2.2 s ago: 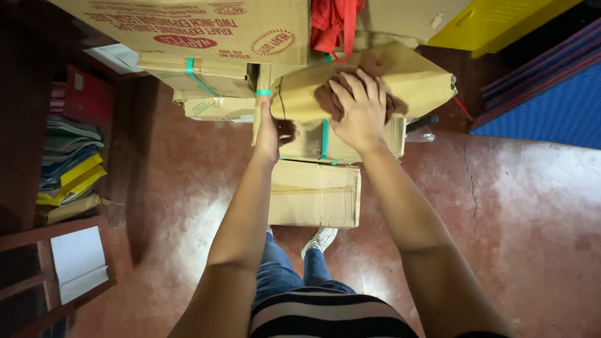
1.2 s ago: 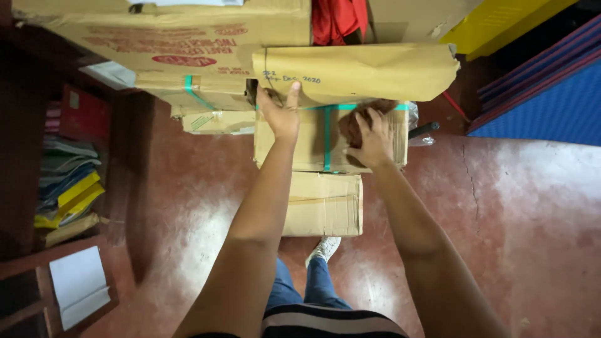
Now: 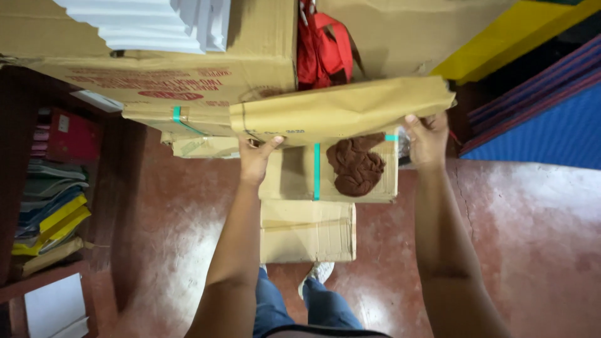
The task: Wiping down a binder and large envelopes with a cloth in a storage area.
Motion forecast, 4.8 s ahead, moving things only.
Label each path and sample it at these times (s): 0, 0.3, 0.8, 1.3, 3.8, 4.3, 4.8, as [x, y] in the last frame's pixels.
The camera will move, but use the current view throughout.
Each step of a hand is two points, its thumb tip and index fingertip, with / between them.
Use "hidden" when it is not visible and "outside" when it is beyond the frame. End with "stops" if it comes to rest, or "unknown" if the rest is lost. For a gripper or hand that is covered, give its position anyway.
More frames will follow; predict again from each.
large tan envelope: [342, 111] [347, 129] [334, 141] [319, 142] outside outside hidden
left hand: [283, 143]/[256, 125] [284, 143]/[259, 133] [291, 152]/[254, 146] [292, 175]/[250, 170] outside unknown
right hand: [407, 114]/[425, 101] [416, 126]/[431, 127] [382, 147]/[410, 133] [367, 159]/[390, 137] unknown

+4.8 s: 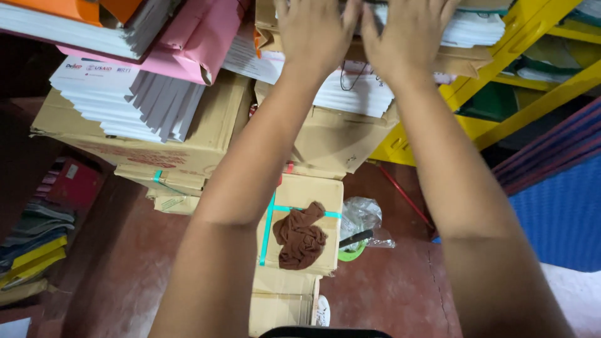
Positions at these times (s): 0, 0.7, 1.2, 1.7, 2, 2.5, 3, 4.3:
brown cloth: [300, 238] [300, 238] [300, 238] [300, 238] [300, 238] [300, 238] [303, 252] [137, 337]

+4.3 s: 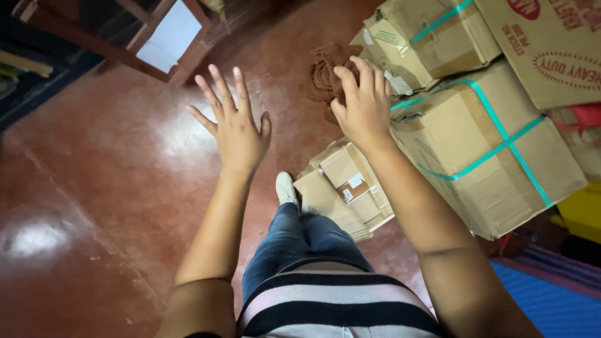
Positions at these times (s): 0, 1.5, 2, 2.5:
brown cloth: [331, 79] [292, 157] [313, 143] [287, 123]
left hand: [264, 115]/[236, 70] [289, 173]/[268, 143] [305, 179]/[271, 160] [286, 145]/[259, 137]
right hand: [339, 98]/[338, 69] [290, 196]/[270, 140] [318, 165]/[295, 139] [298, 143]/[272, 125]

